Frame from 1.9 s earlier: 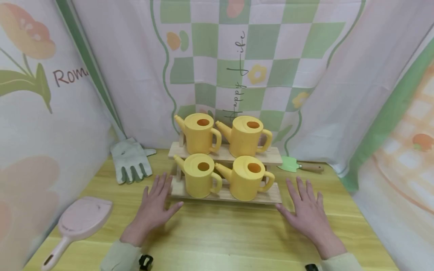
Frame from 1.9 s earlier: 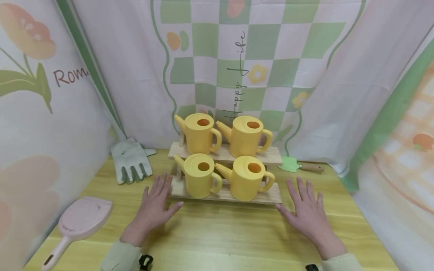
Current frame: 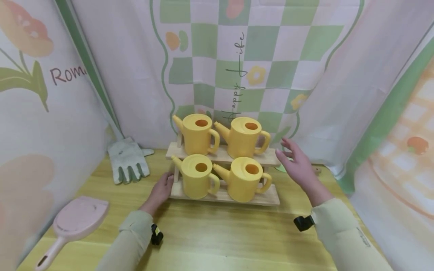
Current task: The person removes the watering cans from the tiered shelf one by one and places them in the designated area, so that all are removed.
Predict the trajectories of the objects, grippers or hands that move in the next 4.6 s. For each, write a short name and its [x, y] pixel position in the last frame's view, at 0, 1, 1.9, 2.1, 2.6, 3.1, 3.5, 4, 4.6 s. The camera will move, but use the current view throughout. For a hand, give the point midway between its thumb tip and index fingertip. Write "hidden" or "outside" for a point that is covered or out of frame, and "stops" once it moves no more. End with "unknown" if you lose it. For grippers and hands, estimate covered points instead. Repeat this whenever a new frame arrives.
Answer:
yellow watering can: [244, 138] [244, 138] [245, 137] [247, 137] [262, 136] [280, 134] [294, 140] [308, 150] [304, 163]
right hand: [289, 143] [279, 138] [275, 143] [277, 143] [291, 144] [311, 145] [326, 152] [340, 163] [334, 176]

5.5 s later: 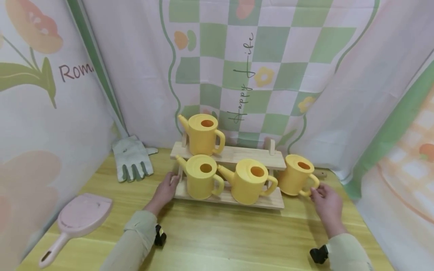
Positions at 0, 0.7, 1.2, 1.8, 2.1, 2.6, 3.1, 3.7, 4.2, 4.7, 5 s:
yellow watering can: [296, 175] [291, 175] [292, 175] [287, 175] stops
right hand: [323, 187] [317, 188] [318, 187] [322, 171] [309, 162] [283, 151] [263, 145] [243, 141] [234, 140] [231, 141] [230, 142]

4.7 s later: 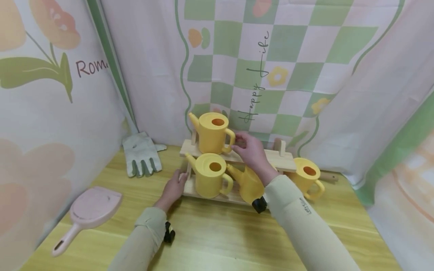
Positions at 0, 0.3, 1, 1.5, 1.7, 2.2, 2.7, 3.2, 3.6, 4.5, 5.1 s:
yellow watering can: [212, 132] [212, 132] [213, 134] [218, 133] [222, 132] [238, 124] [261, 126] [291, 134] [319, 140] [345, 156] [357, 164]
right hand: [241, 141] [240, 141] [240, 142] [245, 140] [249, 139] [266, 135] [291, 139] [324, 149] [351, 159] [377, 177] [389, 186]

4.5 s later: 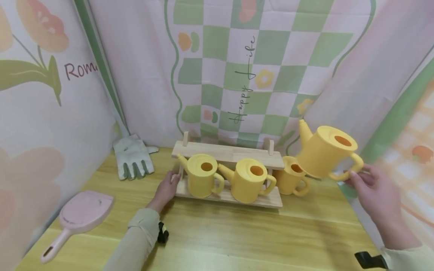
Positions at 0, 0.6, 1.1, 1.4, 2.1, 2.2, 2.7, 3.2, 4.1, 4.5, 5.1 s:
yellow watering can: [326, 152] [336, 159] [342, 166] [341, 171] [331, 180] [330, 182] [325, 183] stops
right hand: [356, 171] [367, 179] [372, 184] [371, 188] [362, 194] [361, 195] [354, 197] [353, 197] [328, 178] [305, 182] [288, 183]

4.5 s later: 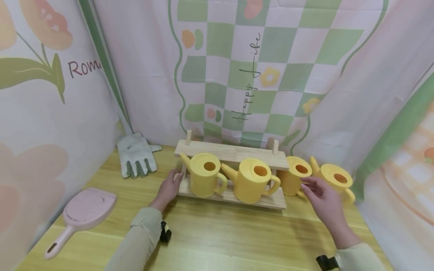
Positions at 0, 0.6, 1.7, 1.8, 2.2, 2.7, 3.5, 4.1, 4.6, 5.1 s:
yellow watering can: [252, 181] [252, 181] [252, 181] [252, 181] [252, 181] [255, 182] [272, 181] [284, 184] [293, 186] [303, 190]
right hand: [310, 183] [292, 184] [284, 185] [283, 185] [284, 186] [288, 187] [306, 191] [319, 196] [328, 199] [336, 204]

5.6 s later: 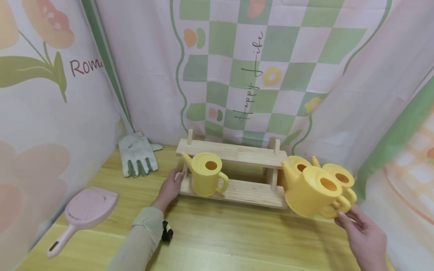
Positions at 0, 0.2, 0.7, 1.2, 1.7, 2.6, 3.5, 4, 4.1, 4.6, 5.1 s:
yellow watering can: [313, 193] [317, 194] [319, 199] [316, 204] [312, 205] [310, 206] [305, 207] stops
right hand: [348, 207] [352, 209] [354, 216] [351, 220] [343, 221] [342, 223] [349, 215] [339, 202] [334, 200] [310, 192] [295, 188]

